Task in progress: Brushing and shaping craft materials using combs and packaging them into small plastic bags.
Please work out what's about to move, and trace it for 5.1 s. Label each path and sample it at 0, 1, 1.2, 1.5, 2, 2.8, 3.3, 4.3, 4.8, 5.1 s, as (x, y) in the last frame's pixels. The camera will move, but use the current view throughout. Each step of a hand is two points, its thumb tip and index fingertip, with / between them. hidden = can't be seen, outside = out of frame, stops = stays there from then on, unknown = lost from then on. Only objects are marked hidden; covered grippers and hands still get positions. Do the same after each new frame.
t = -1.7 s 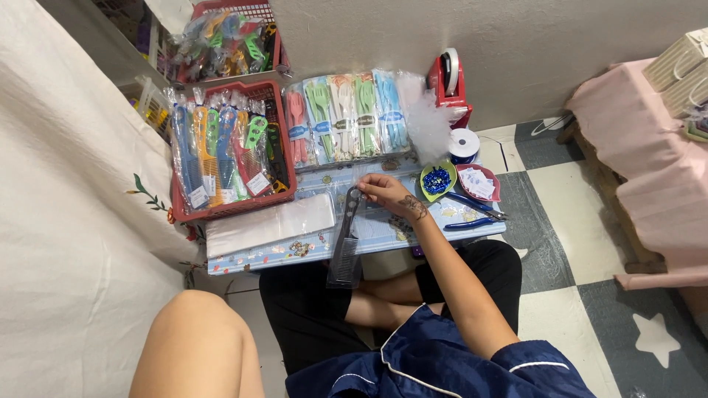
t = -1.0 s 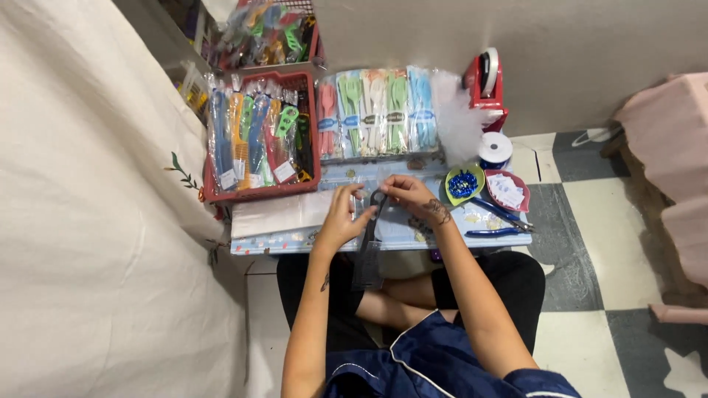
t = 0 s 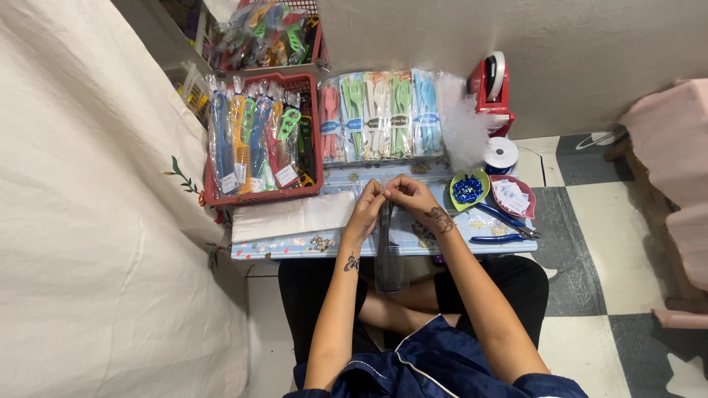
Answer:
black comb in clear plastic bag: (387, 245) (375, 251) (377, 252) (380, 251) (385, 251) (391, 240) (391, 243) (405, 249) stops
left hand: (391, 191)/(384, 199) (390, 195)/(392, 191) (395, 194)/(397, 190) (393, 192)/(400, 191) (388, 191)/(392, 197) (375, 184)/(380, 191) (390, 195)/(389, 185) (400, 198)/(397, 196) stops
right hand: (383, 192)/(386, 190) (394, 190)/(389, 189) (390, 188)/(386, 185) (395, 181)/(390, 183) (419, 196)/(416, 184) (475, 189)/(476, 181) (406, 227)/(405, 196) (489, 222)/(490, 214) (522, 205)/(522, 182) (526, 193)/(531, 186)

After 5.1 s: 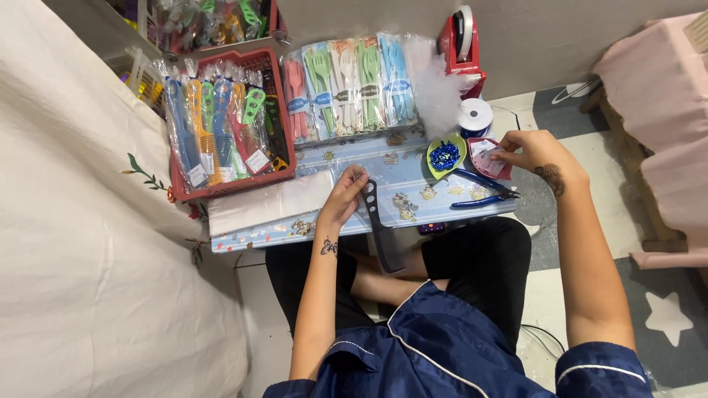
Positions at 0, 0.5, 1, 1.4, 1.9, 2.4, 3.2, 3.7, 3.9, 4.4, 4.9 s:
black comb in clear plastic bag: (381, 228) (378, 231) (374, 234) (371, 236) (369, 236) (363, 236) (358, 235) (380, 223) (375, 221) (377, 224) (386, 229)
small white paper label: (494, 156) (432, 167) (379, 154) (377, 158) (375, 159) (368, 179) (365, 197) (388, 254) (382, 256) (384, 261) (397, 262)
left hand: (368, 176)/(366, 175) (373, 183)/(368, 181) (376, 188)/(369, 181) (376, 190)/(370, 182) (375, 190)/(368, 182) (374, 188)/(368, 183) (370, 181)/(365, 178) (356, 174)/(361, 174) (363, 178)/(359, 180) (363, 179)/(359, 178) (373, 182)/(366, 182)
right hand: (499, 160)/(503, 152) (436, 168)/(428, 161) (390, 151)/(385, 151) (380, 158)/(374, 146) (370, 154)/(368, 144) (372, 170)/(371, 164) (371, 176)/(373, 178) (373, 160)/(375, 162) (373, 153)/(375, 141) (377, 179)/(378, 177) (373, 178)/(376, 178)

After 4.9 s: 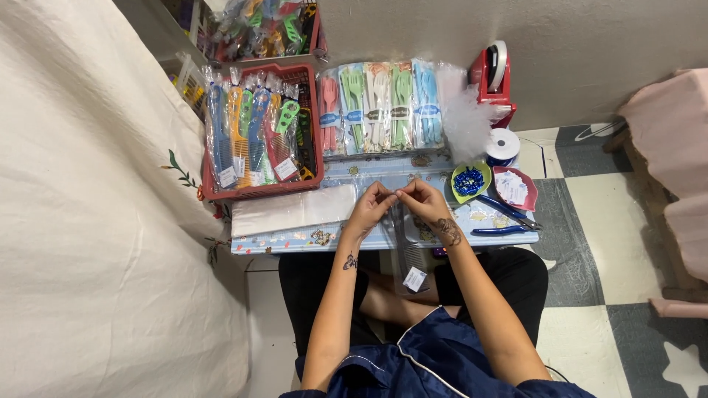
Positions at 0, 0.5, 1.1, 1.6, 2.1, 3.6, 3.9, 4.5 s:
black comb in clear plastic bag: (406, 244) (398, 243) (383, 247) (371, 249) (370, 248) (371, 248) (371, 250) (384, 248)
small white paper label: (415, 279) (402, 276) (380, 285) (362, 278) (360, 276) (365, 281) (362, 282) (381, 281)

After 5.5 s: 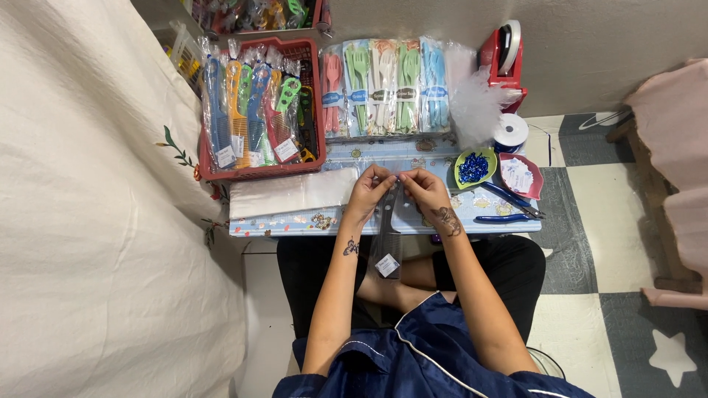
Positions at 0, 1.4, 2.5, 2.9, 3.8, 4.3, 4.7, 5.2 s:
black comb in clear plastic bag: (388, 230) (374, 230) (377, 227) (377, 232) (370, 236) stops
small white paper label: (387, 265) (365, 261) (366, 257) (368, 264) (361, 265) stops
right hand: (401, 176)/(399, 177) (399, 182)/(402, 181) (412, 182)/(413, 177) (405, 185)/(404, 180) (402, 178)/(404, 182) (402, 190)/(402, 185) (404, 180)/(405, 181) (400, 180)/(404, 177)

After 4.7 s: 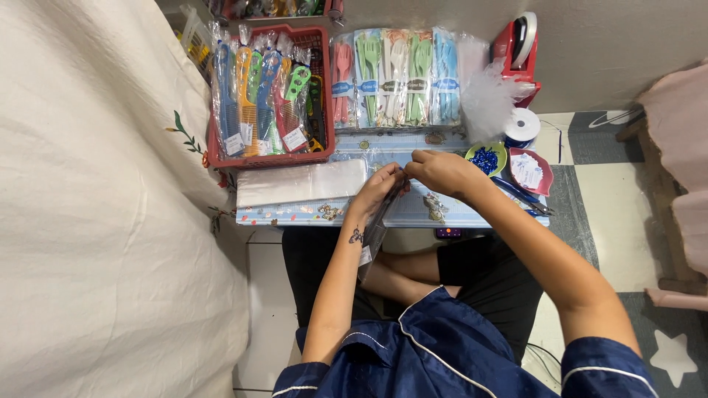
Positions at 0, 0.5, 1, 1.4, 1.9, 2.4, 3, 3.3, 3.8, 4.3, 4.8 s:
black comb in clear plastic bag: (377, 227) (375, 225) (373, 224) (375, 225) (375, 227) (373, 233) (378, 238) (399, 220) (404, 224) (408, 222) (410, 223)
small white paper label: (365, 255) (363, 255) (361, 252) (362, 254) (363, 255) (364, 258) (365, 263) (401, 255) (402, 250) hidden hidden
blue metallic twist tie: (404, 172) (402, 169) (400, 168) (397, 165) (410, 178) (424, 193) (413, 194) (403, 175) (410, 183) (410, 188) (412, 190)
left hand: (406, 170)/(403, 178) (402, 170)/(400, 176) (400, 168)/(398, 173) (401, 168)/(399, 175) (405, 170)/(402, 173) (420, 197)/(421, 194) (410, 206)/(408, 197) (396, 179)/(405, 177) (408, 189)/(408, 186) (400, 179)/(401, 187) (408, 186)/(410, 182)
right hand: (413, 171)/(414, 172) (409, 171)/(413, 168) (412, 171)/(410, 170) (414, 167)/(408, 169) (412, 175)/(410, 173) (431, 195)/(429, 195) (423, 193)/(428, 204) (412, 169)/(412, 170) (414, 182)/(418, 180) (417, 188)/(419, 182) (417, 192)/(422, 184)

